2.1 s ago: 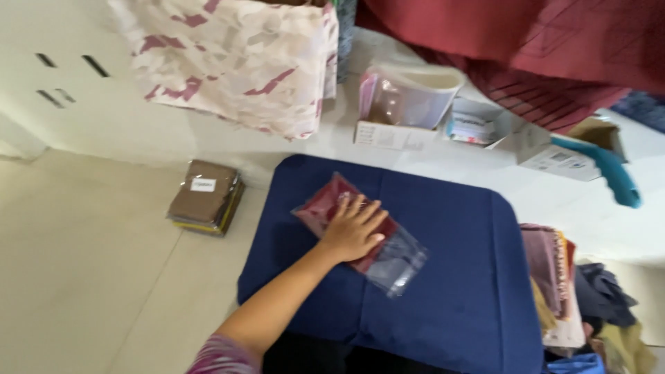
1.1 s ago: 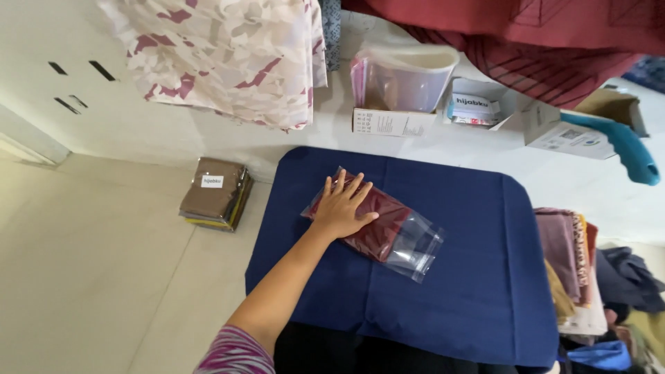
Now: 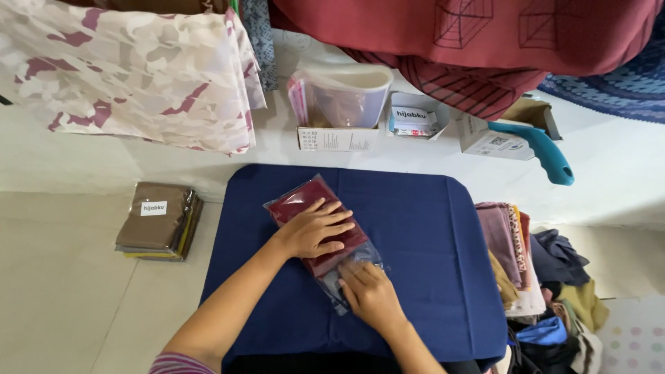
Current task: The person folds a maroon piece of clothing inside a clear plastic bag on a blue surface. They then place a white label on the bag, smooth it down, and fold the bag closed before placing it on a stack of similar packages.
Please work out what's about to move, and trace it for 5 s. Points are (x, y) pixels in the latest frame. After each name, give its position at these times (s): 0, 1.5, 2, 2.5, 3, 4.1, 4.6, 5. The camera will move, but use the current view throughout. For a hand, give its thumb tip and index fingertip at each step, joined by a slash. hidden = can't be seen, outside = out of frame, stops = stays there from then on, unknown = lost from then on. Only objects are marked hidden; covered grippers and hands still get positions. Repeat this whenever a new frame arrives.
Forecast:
clear plastic bag with folded maroon cloth: (324, 237) (315, 245) stops
left hand: (343, 247)/(353, 225) (309, 285)/(310, 281) (311, 283)/(311, 277) (309, 285)/(308, 279) (310, 300)/(297, 268) (307, 227)/(307, 208) (320, 229)/(318, 193) (322, 230)/(316, 190)
right hand: (342, 279)/(343, 272) (313, 302)/(308, 273) (317, 290)/(317, 263) (314, 282)/(315, 254) (305, 275)/(302, 251) (304, 283)/(297, 260) (308, 292)/(297, 268) (322, 241)/(328, 229)

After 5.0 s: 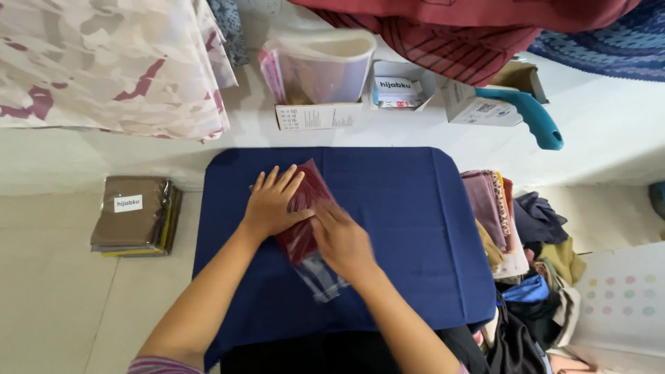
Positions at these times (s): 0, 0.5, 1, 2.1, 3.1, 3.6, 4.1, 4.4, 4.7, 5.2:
clear plastic bag with folded maroon cloth: (304, 226) (315, 232) (321, 231) (319, 238) (340, 238) stops
left hand: (311, 215)/(302, 173) (288, 236)/(270, 220) (296, 234)/(288, 209) (290, 221)/(289, 199) (318, 276)/(315, 261) (318, 228)/(316, 204) (335, 239)/(317, 204) (342, 254)/(315, 205) (346, 256)/(315, 205) (275, 199)/(269, 185)
right hand: (312, 228)/(317, 214) (303, 243)/(304, 204) (293, 242)/(295, 213) (336, 220)/(338, 192) (390, 277)/(379, 265) (324, 236)/(328, 208) (342, 233)/(362, 202) (352, 239)/(357, 210) (362, 240)/(369, 218) (412, 125)/(412, 107)

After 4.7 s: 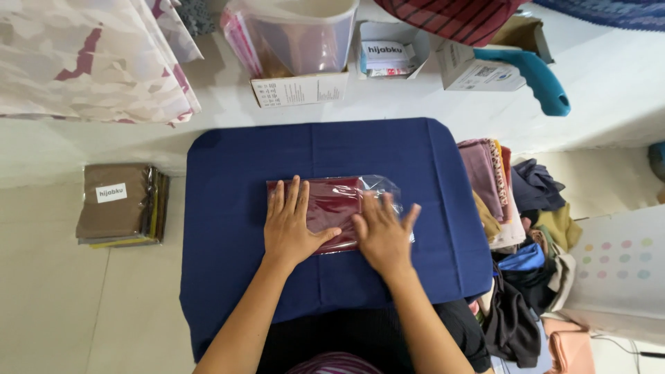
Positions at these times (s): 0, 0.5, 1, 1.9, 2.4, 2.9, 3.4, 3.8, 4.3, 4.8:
clear plastic bag with folded maroon cloth: (332, 214) (333, 218) (333, 218) (333, 218) (333, 218) (333, 218) (333, 218) (332, 217) (332, 218) (338, 191)
white hijabku label: (386, 51) (386, 51) (386, 51) (380, 51) (326, 153) (274, 194) (289, 200) (433, 201) (390, 212) (381, 183)
left hand: (340, 235)/(305, 184) (262, 180)/(255, 166) (236, 180)/(233, 170) (236, 181)/(236, 174) (267, 193)/(260, 187) (270, 196)/(270, 201) (282, 199)/(281, 202) (291, 209)/(291, 200) (325, 237)/(321, 203) (339, 215)/(333, 173)
right hand: (356, 218)/(362, 195) (404, 92)/(404, 72) (401, 65)/(380, 59) (395, 47)/(390, 39) (338, 160)/(341, 167) (280, 200)/(278, 202) (294, 201)/(292, 196) (431, 199)/(434, 194) (388, 209)/(387, 206) (379, 180)/(379, 176)

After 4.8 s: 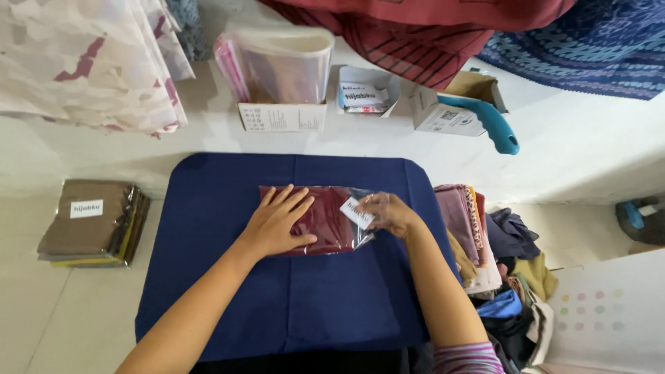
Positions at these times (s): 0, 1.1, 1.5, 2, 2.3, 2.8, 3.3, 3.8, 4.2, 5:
white hijabku label: (357, 213) (351, 215) (348, 213) (341, 211) (338, 208) (337, 211) (335, 212) stops
left hand: (315, 241)/(312, 201) (327, 233)/(324, 193) (328, 233)/(323, 191) stops
right hand: (357, 211)/(357, 207) (358, 211)/(358, 210) (354, 212)/(353, 209) (346, 214)/(348, 207) (345, 208)/(346, 204) (346, 213)/(348, 202) (343, 217)/(345, 205) (340, 216)/(341, 208) (342, 218)/(341, 205) (344, 223)/(338, 208)

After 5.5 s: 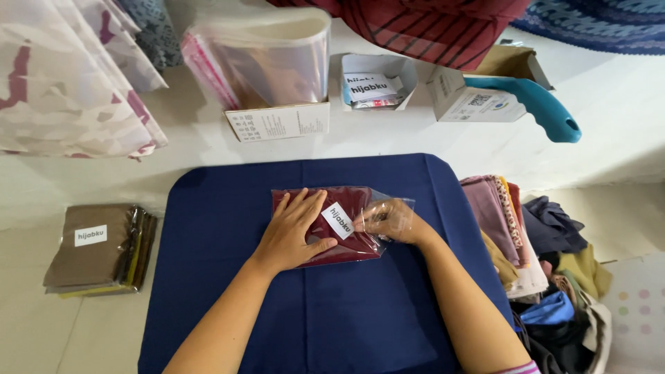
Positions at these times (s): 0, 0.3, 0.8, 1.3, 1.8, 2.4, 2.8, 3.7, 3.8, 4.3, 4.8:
left hand: (338, 242)/(326, 192) (338, 242)/(326, 192) (337, 241)/(325, 193) (338, 239)/(327, 193) (338, 239)/(326, 193) (336, 237)/(326, 194) (328, 229)/(327, 195) (326, 225)/(329, 210) stops
right hand: (356, 230)/(353, 221) (354, 233)/(355, 222) (355, 226)/(354, 223) (347, 227)/(349, 225) (349, 232)/(342, 228) (348, 224)/(347, 221) (355, 229)/(349, 226) (358, 232)/(343, 233) stops

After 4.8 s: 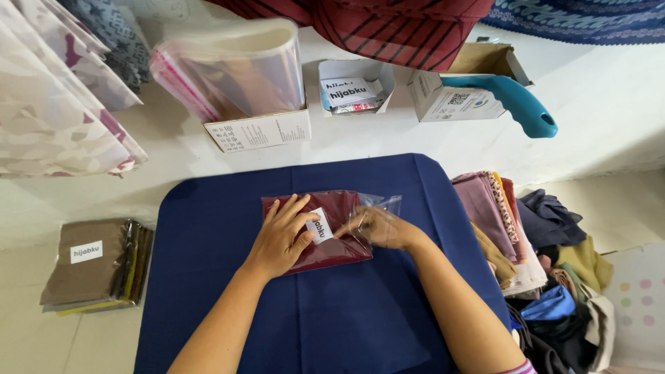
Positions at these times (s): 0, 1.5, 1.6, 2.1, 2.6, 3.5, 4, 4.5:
clear plastic bag with folded maroon cloth: (325, 231) (325, 229) (325, 229) (327, 231) (330, 228) (323, 238) (313, 243) (312, 241)
white hijabku label: (319, 225) (313, 226) (313, 226) (312, 230) (314, 229) (313, 246) stops
left hand: (316, 232)/(319, 220) (307, 232)/(318, 219) (307, 232)/(318, 219) (308, 231)/(317, 217) (323, 243)/(317, 210) (305, 238)/(293, 237) (315, 255)/(299, 221) (319, 249)/(299, 220)
right hand: (351, 234)/(331, 238) (350, 236)/(334, 238) (349, 237)/(332, 239) (353, 230)/(334, 221) (367, 230)/(353, 219) (376, 211)/(376, 199) (317, 268)/(333, 224) (319, 265)/(333, 223)

